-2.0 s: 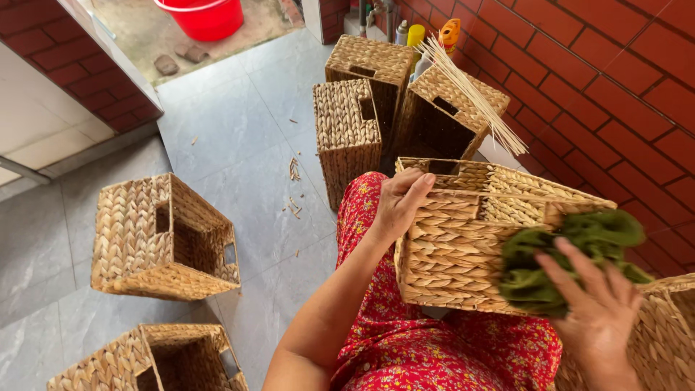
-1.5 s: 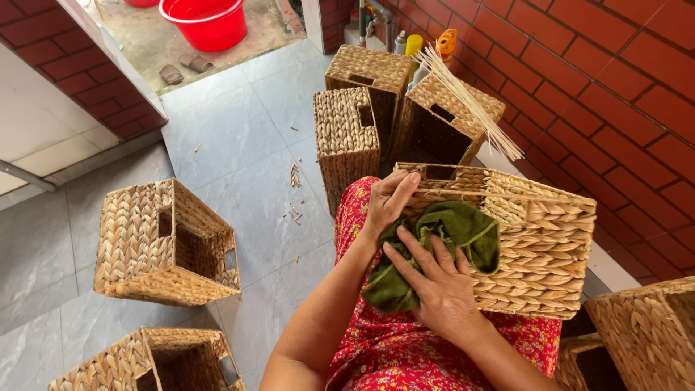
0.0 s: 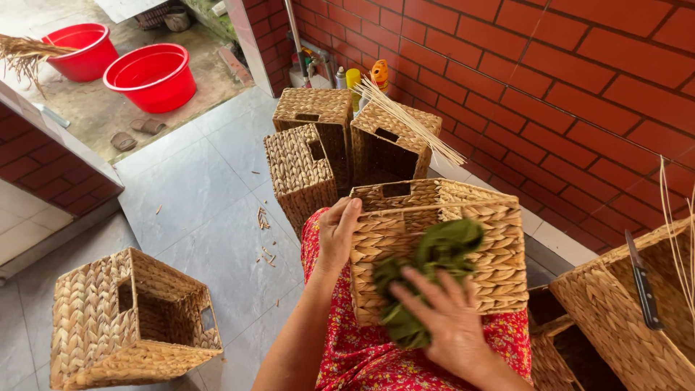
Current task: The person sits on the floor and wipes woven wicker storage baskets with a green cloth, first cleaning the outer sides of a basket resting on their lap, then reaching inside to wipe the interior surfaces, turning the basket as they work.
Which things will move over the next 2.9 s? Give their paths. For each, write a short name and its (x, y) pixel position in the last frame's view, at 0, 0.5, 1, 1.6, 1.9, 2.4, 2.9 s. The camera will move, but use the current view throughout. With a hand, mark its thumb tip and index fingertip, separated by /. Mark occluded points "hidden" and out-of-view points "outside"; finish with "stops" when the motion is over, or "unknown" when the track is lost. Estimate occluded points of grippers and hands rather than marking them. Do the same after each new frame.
woven wicker basket: (439, 255) (440, 256) (421, 256) (415, 224) (417, 233) (413, 229) (420, 233)
green cloth: (426, 277) (535, 279) (540, 291) (605, 228) (564, 255) (506, 197) (448, 205)
left hand: (356, 202)/(356, 220) (393, 205)/(385, 213) (470, 207)/(442, 222) (280, 194)/(290, 187) (309, 200)/(314, 192) (317, 189)/(323, 187) (317, 198)/(323, 195)
right hand: (422, 329)/(395, 285) (518, 303)/(531, 277) (543, 294)/(535, 269) (607, 225)/(596, 211) (567, 247)/(571, 237) (508, 219)/(499, 210) (459, 242)/(452, 205)

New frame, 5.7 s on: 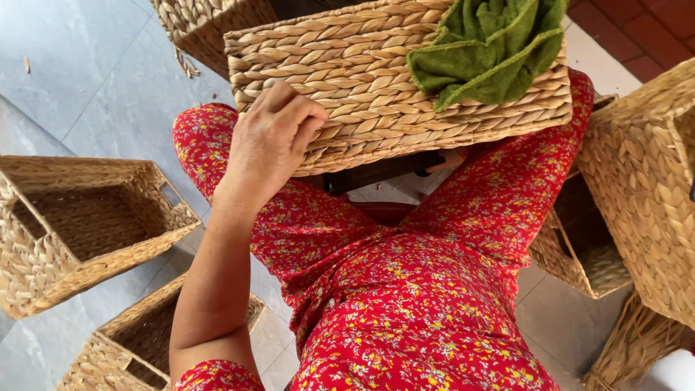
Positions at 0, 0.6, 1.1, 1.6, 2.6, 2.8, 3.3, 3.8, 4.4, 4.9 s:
woven wicker basket: (400, 85) (395, 84) (396, 85) (388, 79) (386, 89) (386, 89) (386, 89) (390, 86) (402, 65) (406, 59)
green cloth: (491, 49) (491, 49) (491, 49) (491, 49) (491, 49) (491, 49) (491, 49) (491, 49) (467, 10) (348, 94)
metal scissors: hidden hidden (624, 210) (386, 151) (503, 120) outside outside hidden hidden hidden
left hand: (322, 119)/(316, 116) (310, 111)/(307, 108) (310, 109)/(309, 105) (315, 110)/(312, 104) (217, 81)/(218, 78) (164, 114)/(155, 100) (184, 101)/(177, 85) (221, 119)/(219, 88) (276, 126)/(249, 87) (277, 124)/(253, 84)

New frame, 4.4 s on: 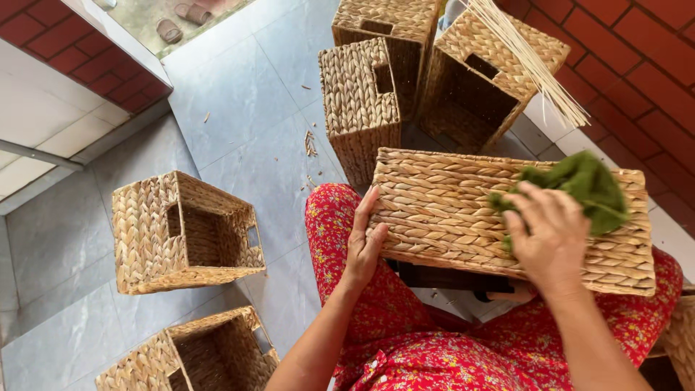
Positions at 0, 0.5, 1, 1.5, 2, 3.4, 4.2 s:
woven wicker basket: (510, 220) (515, 217) (509, 221) (507, 214) (492, 216) (493, 211) (508, 201)
green cloth: (570, 193) (455, 225) (666, 288) outside (521, 190) (648, 227) (624, 300)
left hand: (383, 227)/(374, 193) (385, 226)/(377, 193) (402, 257)/(368, 194) (397, 150)/(372, 121) (393, 135)/(394, 128) (378, 164)/(388, 156) (374, 199)/(384, 211)
right hand: (510, 211)/(513, 196) (435, 274)/(429, 232) (669, 286)/(666, 277) outside (491, 198)/(498, 181) (656, 236)/(673, 212) (643, 291)/(659, 267)

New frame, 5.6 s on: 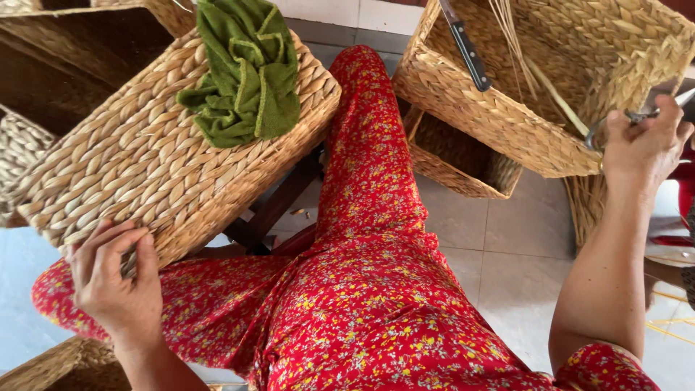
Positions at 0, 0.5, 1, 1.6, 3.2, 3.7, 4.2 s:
woven wicker basket: (179, 147) (215, 129) (217, 117) (214, 113) (180, 158) (210, 141) (237, 109)
green cloth: (244, 74) (244, 74) (244, 74) (244, 74) (244, 74) (244, 74) (271, 76)
metal scissors: (632, 119) hidden hidden (235, 205) (644, 120) hidden hidden
left hand: (144, 236)/(141, 237) (147, 227)/(135, 229) (149, 226)/(138, 231) (150, 224)/(139, 227) (38, 328)/(8, 340) (151, 285)/(97, 274) (176, 241)/(95, 234)

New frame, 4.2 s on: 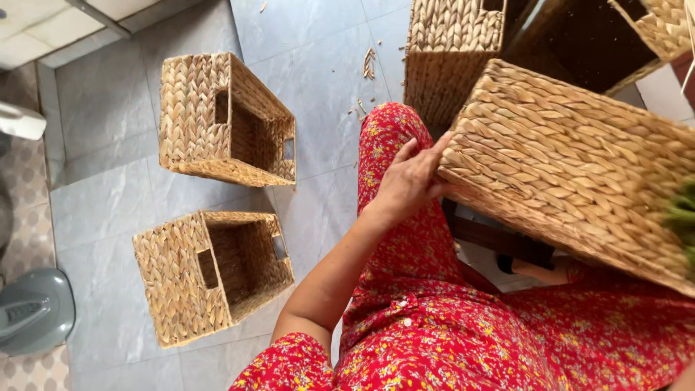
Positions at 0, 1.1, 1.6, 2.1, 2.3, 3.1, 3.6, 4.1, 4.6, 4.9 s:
woven wicker basket: (576, 174) (575, 176) (561, 163) (554, 164) (556, 164) (554, 163) (535, 166) (532, 169) (535, 167) (534, 158)
green cloth: (682, 217) outside (512, 101) outside (663, 133) (626, 186) (570, 203) (538, 191) (640, 237) (587, 197)
left hand: (451, 189)/(446, 133) (477, 84)/(477, 44) (466, 67)/(476, 43) (473, 65)/(481, 48) (471, 64)/(479, 45) (467, 69)/(469, 48) (461, 68)/(465, 49) (453, 69)/(454, 49) (460, 70)/(464, 51) (461, 66)/(463, 48)
right hand: (669, 223)/(689, 209) outside (478, 147)/(488, 116) outside (607, 163)/(630, 137) (580, 225)/(591, 200) (556, 245)/(560, 213) (500, 234)/(504, 202) (596, 270)/(610, 232) (530, 229)/(551, 198)

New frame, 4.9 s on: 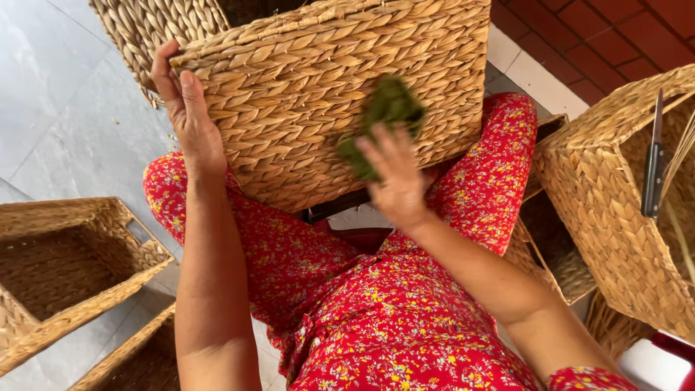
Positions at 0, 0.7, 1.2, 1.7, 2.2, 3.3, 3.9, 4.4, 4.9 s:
woven wicker basket: (337, 103) (360, 87) (360, 82) (346, 81) (375, 79) (361, 77) (365, 79) (362, 78) (366, 85)
green cloth: (383, 122) (492, 36) (272, 48) (257, 49) (240, 49) (360, 19) (242, 73) (443, 18) (276, 114)
left hand: (187, 74)/(175, 52) (204, 65)/(180, 35) (209, 56)/(187, 28) (218, 52)/(200, 24) (193, 53)/(192, 24) (194, 55)/(192, 27) (182, 60)/(181, 26) (200, 56)/(190, 26) (202, 68)/(189, 38)
right hand: (369, 171)/(361, 139) (478, 65)/(489, 33) (304, 115)/(272, 75) unknown

